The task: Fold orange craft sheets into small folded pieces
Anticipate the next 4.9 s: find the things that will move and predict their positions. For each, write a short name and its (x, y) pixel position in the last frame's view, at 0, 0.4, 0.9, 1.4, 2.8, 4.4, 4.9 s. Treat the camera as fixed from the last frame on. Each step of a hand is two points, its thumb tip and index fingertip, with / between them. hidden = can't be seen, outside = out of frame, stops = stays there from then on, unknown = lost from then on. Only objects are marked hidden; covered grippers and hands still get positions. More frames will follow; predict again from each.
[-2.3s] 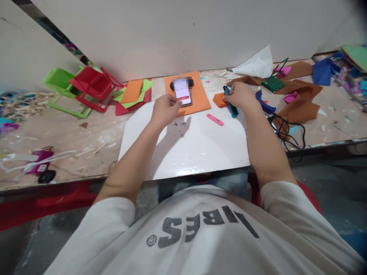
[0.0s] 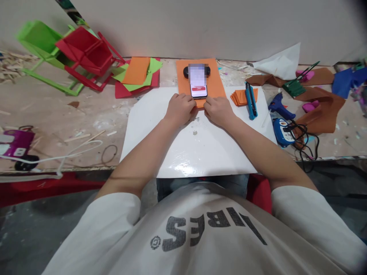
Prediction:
orange craft sheet: (200, 84) (201, 88) (204, 100) (211, 120) (217, 154) (237, 162) (230, 146)
left hand: (193, 108)/(192, 109) (195, 115)/(194, 111) (192, 127)/(193, 111) (187, 103)/(188, 102) (181, 161)/(183, 148) (195, 148)/(198, 146) (189, 129)/(195, 118)
right hand: (207, 106)/(205, 110) (207, 112)/(206, 112) (208, 121)/(208, 119) (221, 150)/(222, 157) (249, 146)/(252, 143) (264, 153)/(263, 146) (260, 146)/(264, 141)

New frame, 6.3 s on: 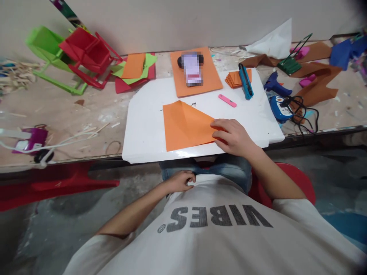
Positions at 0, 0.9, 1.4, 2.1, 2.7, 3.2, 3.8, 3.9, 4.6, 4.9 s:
orange craft sheet: (189, 126) (190, 126) (188, 127) (188, 131) (194, 133) (193, 134) (194, 134) (194, 135) (193, 132) (193, 131)
right hand: (216, 137)/(214, 138) (216, 137)/(214, 138) (216, 137)/(214, 139) (211, 142)/(211, 141) (222, 133)/(224, 129) (221, 135)/(223, 130) (220, 136)/(224, 132) (222, 134)/(226, 132) (226, 133)/(228, 133) (226, 133)/(228, 132)

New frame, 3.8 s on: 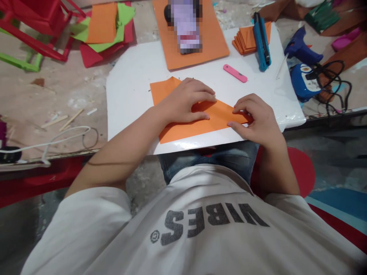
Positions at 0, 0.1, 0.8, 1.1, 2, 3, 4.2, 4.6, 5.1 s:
left hand: (212, 121)/(216, 104) (212, 120)/(215, 106) (213, 118)/(217, 113) (216, 118)/(224, 102) (215, 123)/(222, 115) (221, 127)/(221, 122) (216, 124)/(223, 120) stops
right hand: (227, 122)/(232, 117) (229, 119)/(233, 116) (234, 118)/(237, 117) (233, 117)/(237, 116) (243, 120)/(248, 119) (245, 121)/(250, 118) (244, 120)/(253, 116) (244, 121)/(253, 117) (243, 122)/(252, 118)

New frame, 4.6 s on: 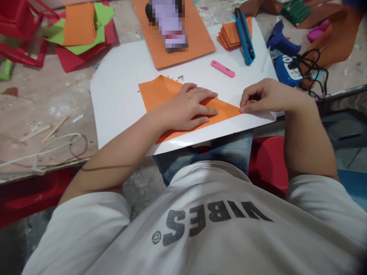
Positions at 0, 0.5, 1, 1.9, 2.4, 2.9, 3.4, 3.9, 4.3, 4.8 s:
orange craft sheet: (183, 113) (183, 113) (182, 111) (181, 111) (185, 111) (189, 111) (190, 112) (192, 112) stops
left hand: (209, 119)/(216, 117) (209, 120)/(216, 118) (210, 122)/(219, 124) (211, 122)/(219, 124) (201, 123)/(208, 102) (192, 110)/(184, 81) (193, 109)/(188, 85) (193, 109)/(189, 84) (195, 110)/(189, 83) (192, 99)/(183, 74)
right hand: (236, 114)/(244, 108) (235, 115)/(244, 110) (234, 115)/(243, 111) (226, 121)/(223, 123) (224, 125)/(220, 128) (224, 124)/(221, 129) (201, 114)/(192, 107) (209, 122)/(212, 101) (241, 130)/(246, 114) (233, 102)/(232, 103)

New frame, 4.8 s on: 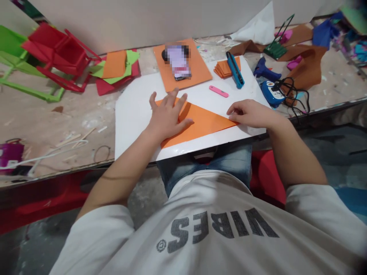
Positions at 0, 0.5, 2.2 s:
orange craft sheet: (194, 123) (187, 122) (186, 121)
left hand: (193, 115)/(187, 96) (196, 177)/(196, 178) unknown
right hand: (228, 117)/(228, 118) (215, 122)/(221, 117) (215, 121)/(221, 116)

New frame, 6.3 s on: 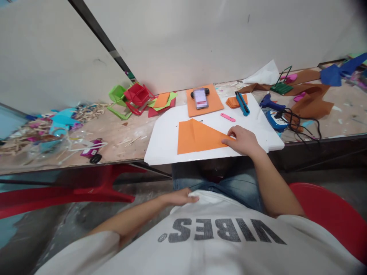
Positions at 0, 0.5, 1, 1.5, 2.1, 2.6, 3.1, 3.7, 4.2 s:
orange craft sheet: (198, 137) (200, 137) (209, 146) (211, 149) (210, 147) (218, 132) (216, 134) (214, 135) (214, 137)
left hand: (206, 186)/(196, 196) (204, 183)/(201, 186) (215, 170)/(215, 174) (214, 164)/(211, 172) (209, 161)/(211, 165) (205, 154)/(209, 155) (209, 166)/(210, 157) (214, 170)/(213, 152) (211, 169)/(209, 154)
right hand: (223, 139)/(228, 137) (224, 141)/(228, 138) (233, 158)/(234, 158) (219, 167)/(218, 168) (212, 173)/(214, 172) (222, 153)/(224, 152) unknown

